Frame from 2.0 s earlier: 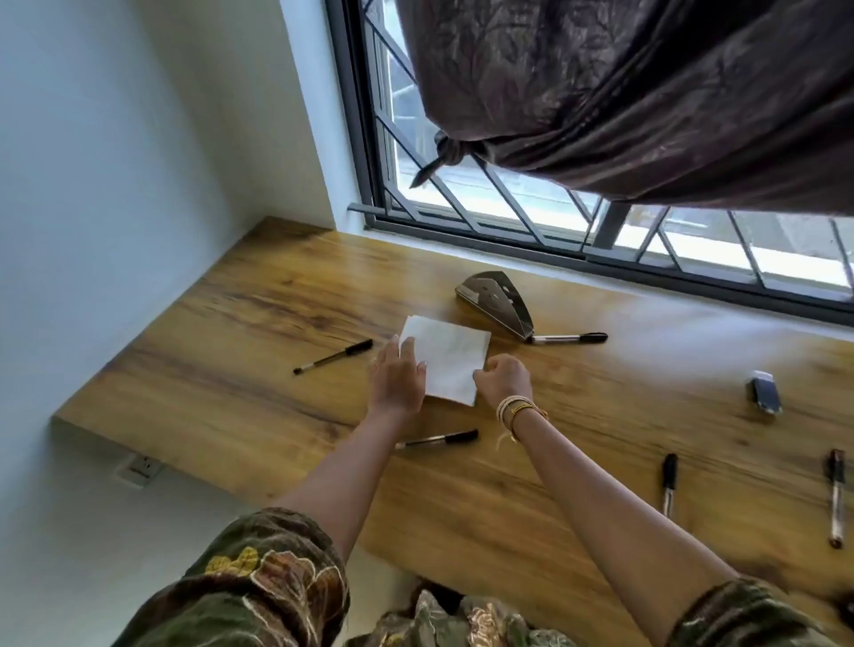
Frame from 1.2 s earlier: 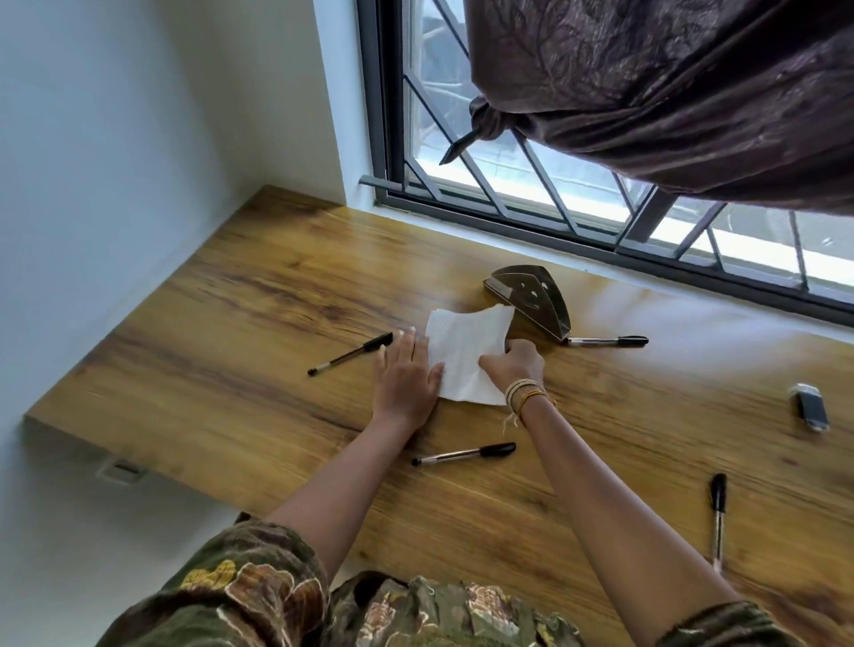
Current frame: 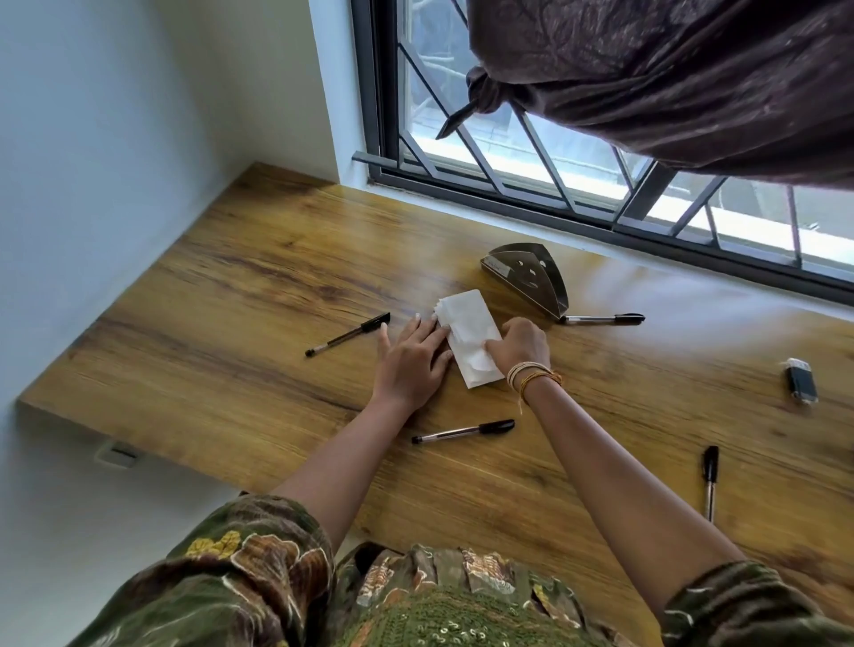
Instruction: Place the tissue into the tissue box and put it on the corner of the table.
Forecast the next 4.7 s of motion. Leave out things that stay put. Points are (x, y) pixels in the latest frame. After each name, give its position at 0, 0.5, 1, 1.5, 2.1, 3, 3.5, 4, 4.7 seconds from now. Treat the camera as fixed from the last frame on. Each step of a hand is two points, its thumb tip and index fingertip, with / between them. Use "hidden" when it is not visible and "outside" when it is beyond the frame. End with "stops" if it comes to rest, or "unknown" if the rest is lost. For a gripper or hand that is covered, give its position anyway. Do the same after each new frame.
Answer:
white tissue: (471, 337) (482, 294) (530, 257) (556, 234) (539, 255) (529, 265) (525, 267) (504, 293) (342, 252)
metal smiley tissue holder: (527, 277) (527, 277) (527, 277) (527, 277) (527, 277) (525, 270) (522, 272) (507, 307) (341, 260)
left hand: (447, 351)/(442, 320) (471, 299)/(443, 288) (506, 252)/(505, 241) (522, 212)/(509, 204) (496, 242)/(496, 234) (489, 268)/(497, 251) (489, 267)/(486, 261) (472, 303)/(463, 303) (304, 262)/(298, 265)
right hand: (487, 341)/(504, 333) (477, 318)/(481, 307) (547, 272)/(567, 248) (565, 252)/(580, 262) (552, 279)/(565, 277) (544, 297)/(564, 282) (541, 293)/(557, 280) (532, 319)/(540, 308) (363, 252)/(372, 255)

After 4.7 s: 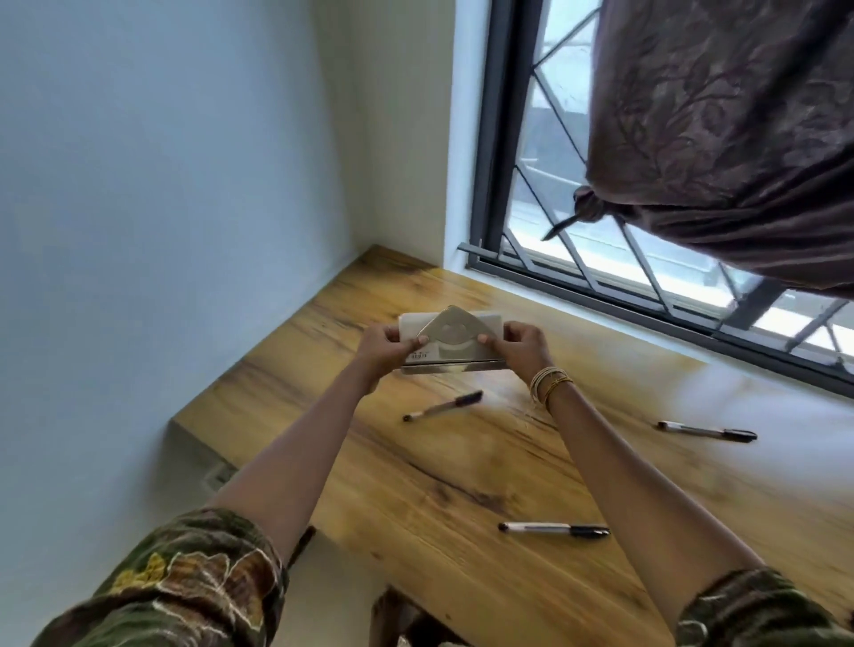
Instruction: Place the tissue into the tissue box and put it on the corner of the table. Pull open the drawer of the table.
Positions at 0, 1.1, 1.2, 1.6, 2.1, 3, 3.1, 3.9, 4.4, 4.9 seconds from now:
white tissue: (451, 332) (353, 259) stops
metal smiley tissue holder: (452, 340) (359, 264) (360, 265) stops
left hand: (421, 338)/(414, 340) (350, 277)/(342, 284) (352, 276)/(343, 280) (362, 298)/(325, 289) (438, 401)/(392, 372) outside outside outside outside outside
right hand: (473, 336)/(479, 339) (406, 311)/(409, 302) (405, 312)/(409, 302) (434, 338)/(440, 325) (514, 445)/(521, 421) outside outside outside outside outside

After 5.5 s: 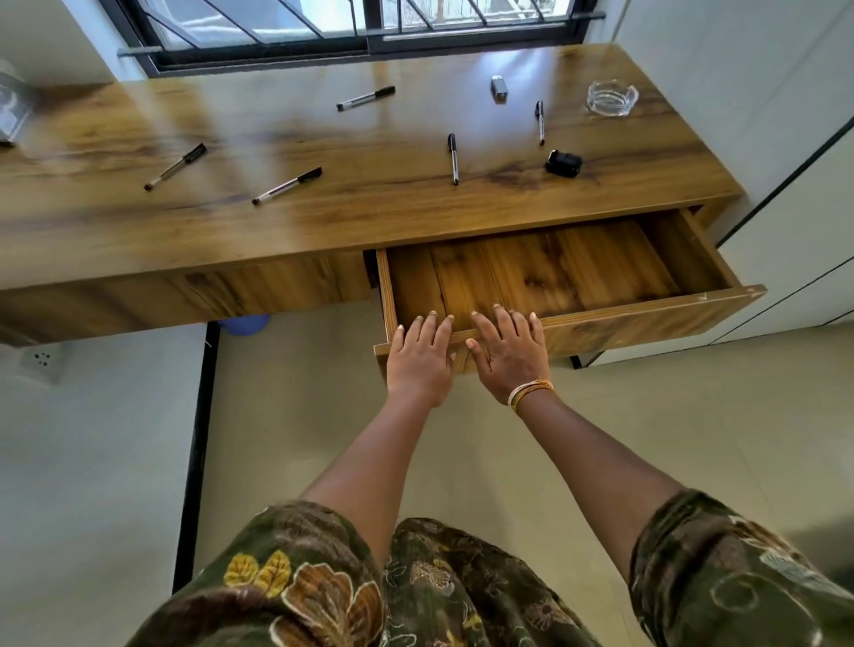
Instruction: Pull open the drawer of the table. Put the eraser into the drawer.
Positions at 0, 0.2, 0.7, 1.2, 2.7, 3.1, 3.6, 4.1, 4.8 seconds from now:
wooden drawer: (558, 287) (567, 302) (588, 343) (591, 348) (566, 345) stops
left hand: (451, 349)/(446, 315) (460, 388)/(453, 347) (489, 476)/(469, 431) (493, 507)/(463, 459) (223, 259)/(204, 226) (228, 212)/(213, 185) (264, 152)/(260, 129) (341, 127)/(340, 106) (401, 156)/(392, 114)
right hand: (474, 340)/(481, 318) (488, 380)/(491, 352) (515, 473)/(515, 436) (518, 494)/(521, 455) (280, 241)/(308, 226) (288, 206)/(312, 187) (329, 159)/(342, 143) (385, 110)/(394, 97) (473, 91)/(489, 84)

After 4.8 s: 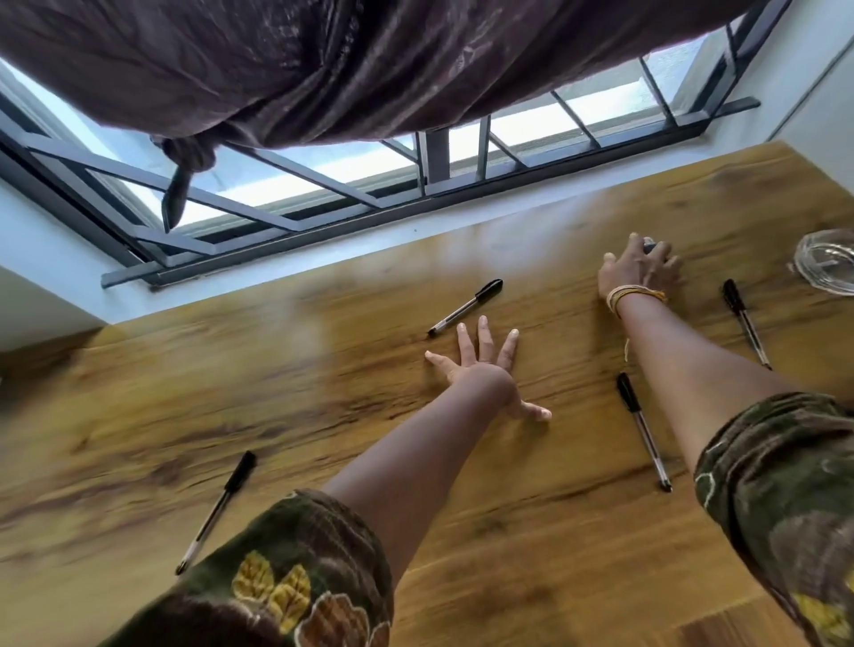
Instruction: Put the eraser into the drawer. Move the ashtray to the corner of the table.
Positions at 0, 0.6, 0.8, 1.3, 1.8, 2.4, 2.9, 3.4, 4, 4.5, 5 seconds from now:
eraser in dark sleeve: (649, 245) (596, 305) (615, 361) (615, 493) outside (633, 645) (620, 643) (620, 643) (620, 643) (620, 643) hidden
glass ashtray: (829, 261) (829, 261) (829, 261) (829, 261) (829, 261) (829, 261) (829, 261) (829, 261) (829, 261) (829, 261) (848, 261)
left hand: (550, 420)/(507, 328) (546, 422)/(511, 358) (547, 496)/(536, 439) (545, 638)/(531, 560) outside/(527, 618) outside/(520, 607) outside/(523, 612) outside/(525, 612) (516, 542)/(498, 496) (600, 402)/(576, 346) (610, 394)/(602, 288)
right hand: (612, 264)/(634, 249) (591, 320)/(604, 284) (611, 369)/(624, 335) (601, 494)/(604, 473) outside outside/(642, 627) outside/(644, 631) outside (614, 490)/(614, 470) (741, 305)/(787, 306) (839, 273)/outside

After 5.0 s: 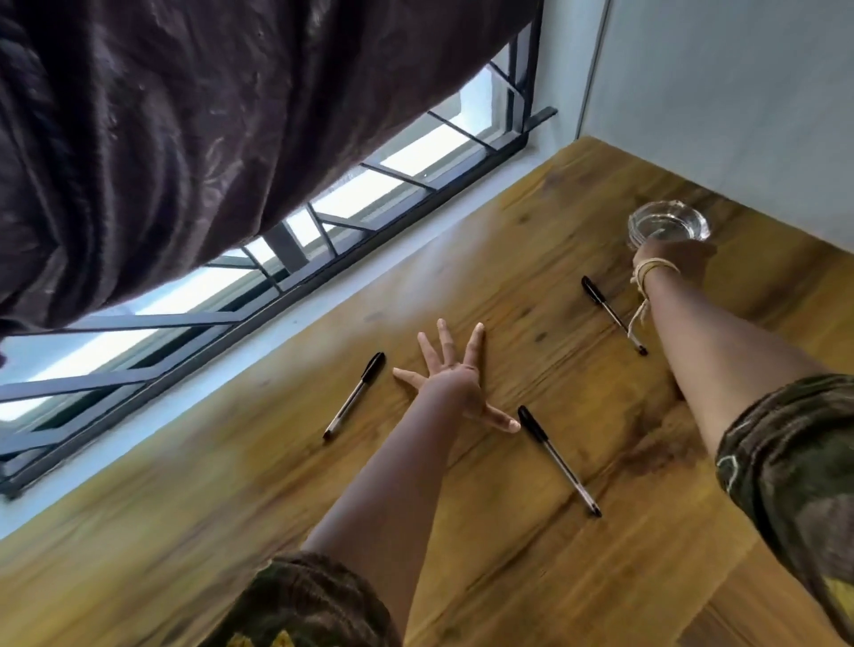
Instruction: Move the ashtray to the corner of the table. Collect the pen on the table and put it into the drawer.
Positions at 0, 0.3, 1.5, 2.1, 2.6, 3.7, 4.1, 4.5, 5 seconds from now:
glass ashtray: (669, 225) (668, 228) (108, 628) outside outside outside stops
left hand: (517, 431)/(477, 324) (511, 429)/(476, 323) outside/(85, 642) outside outside outside outside outside outside
right hand: (664, 240)/(705, 253) (683, 238)/(667, 253) (123, 636)/(144, 620) outside outside outside outside outside outside/(362, 598)

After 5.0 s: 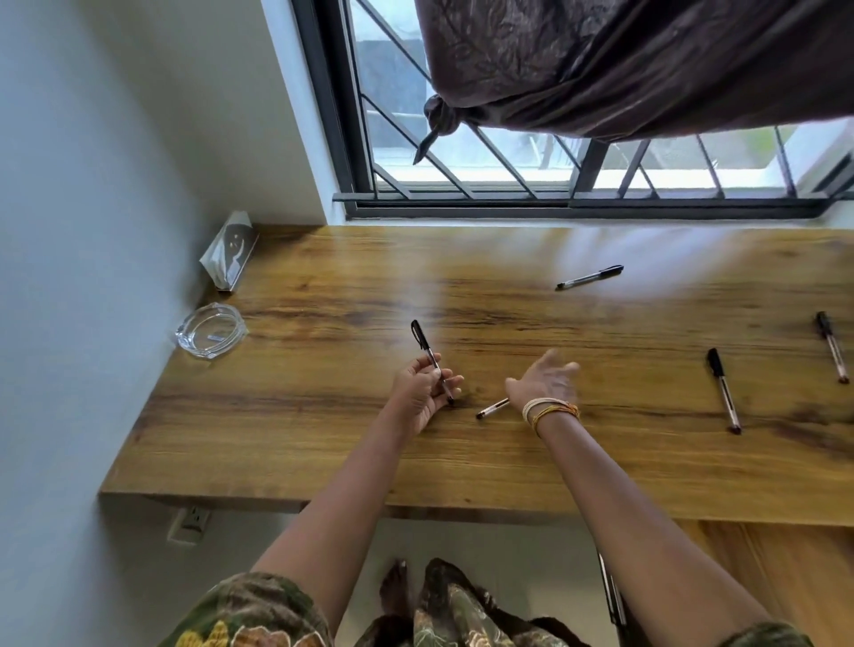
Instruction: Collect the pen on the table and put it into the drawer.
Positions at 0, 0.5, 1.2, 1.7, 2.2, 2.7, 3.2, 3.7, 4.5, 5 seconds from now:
black-capped pen: (431, 358) (444, 362) (478, 338) (479, 297) (482, 294) (488, 315) (481, 329) (479, 337) (535, 345) (562, 342)
black-capped pen: (507, 402) (478, 360) (490, 335) (488, 288) (490, 284) (498, 308) (491, 323) (492, 332) (551, 344) (579, 340)
black-capped pen: (588, 277) (588, 277) (588, 277) (599, 273) (576, 283) (507, 319) (491, 327) (491, 338) (546, 345) (574, 345)
left hand: (438, 381)/(441, 364) (457, 367)/(454, 366) (490, 343)/(489, 344) (486, 301)/(488, 303) (490, 298)/(490, 299) (500, 322)/(499, 322) (489, 327)/(492, 331) (495, 336)/(490, 338) (552, 344)/(549, 346) (579, 344)/(575, 346)
right hand: (513, 385)/(548, 364) (473, 350)/(477, 338) (494, 313)/(498, 313) (562, 275)/(579, 278) (589, 294)/(577, 285) (504, 324)/(510, 318) (490, 333)/(494, 328) (506, 358)/(497, 339) (551, 398)/(554, 347) (647, 362)/(648, 353)

